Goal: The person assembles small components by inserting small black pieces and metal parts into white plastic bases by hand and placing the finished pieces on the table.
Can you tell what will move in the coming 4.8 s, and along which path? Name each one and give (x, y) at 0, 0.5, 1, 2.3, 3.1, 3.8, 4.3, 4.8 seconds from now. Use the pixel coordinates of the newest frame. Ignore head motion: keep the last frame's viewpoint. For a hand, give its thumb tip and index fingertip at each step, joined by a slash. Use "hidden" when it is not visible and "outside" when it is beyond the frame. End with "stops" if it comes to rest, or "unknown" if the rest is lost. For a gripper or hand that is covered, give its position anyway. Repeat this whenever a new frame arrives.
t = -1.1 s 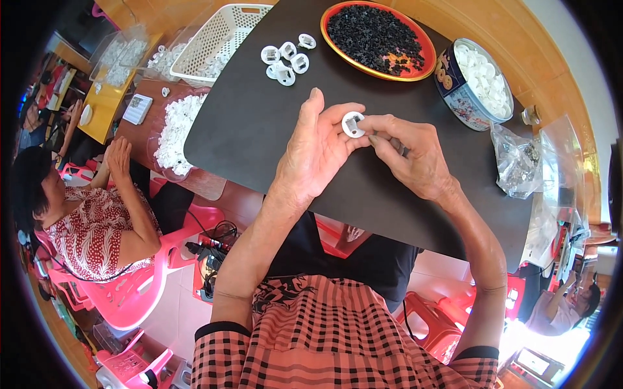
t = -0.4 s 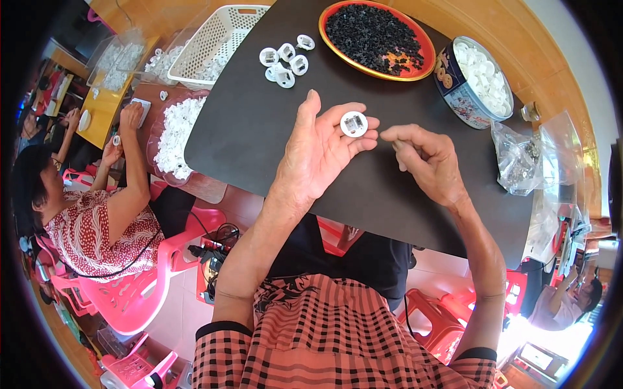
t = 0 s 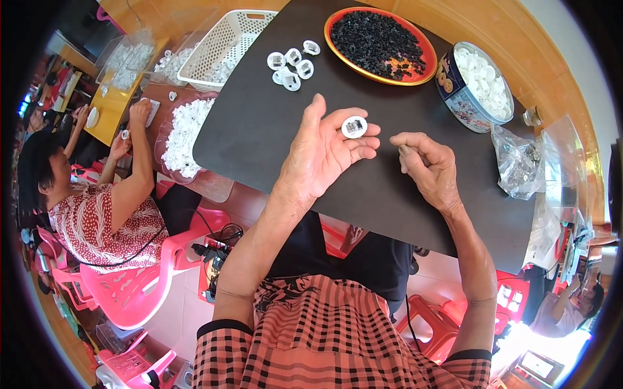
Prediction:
white round plastic base: (354, 126) (362, 140) (294, 35) (307, 46) stops
white round plastic base: hidden hidden hidden hidden (438, 139) (425, 151) (427, 153) (425, 146)
left hand: (319, 96)/(365, 113) (360, 130)/(376, 131) (291, 31)/(295, 31) (406, 168)/(413, 155) (426, 125)/(433, 129) (421, 143)/(419, 143) (425, 147)/(426, 141) (418, 148)/(421, 138)
right hand: (404, 149)/(393, 142) (405, 153)/(395, 147) (404, 152)/(394, 146) (484, 92)/(477, 77) (435, 149)/(437, 133) (434, 159)/(424, 143) (434, 160)/(427, 142) (432, 152)/(427, 156)

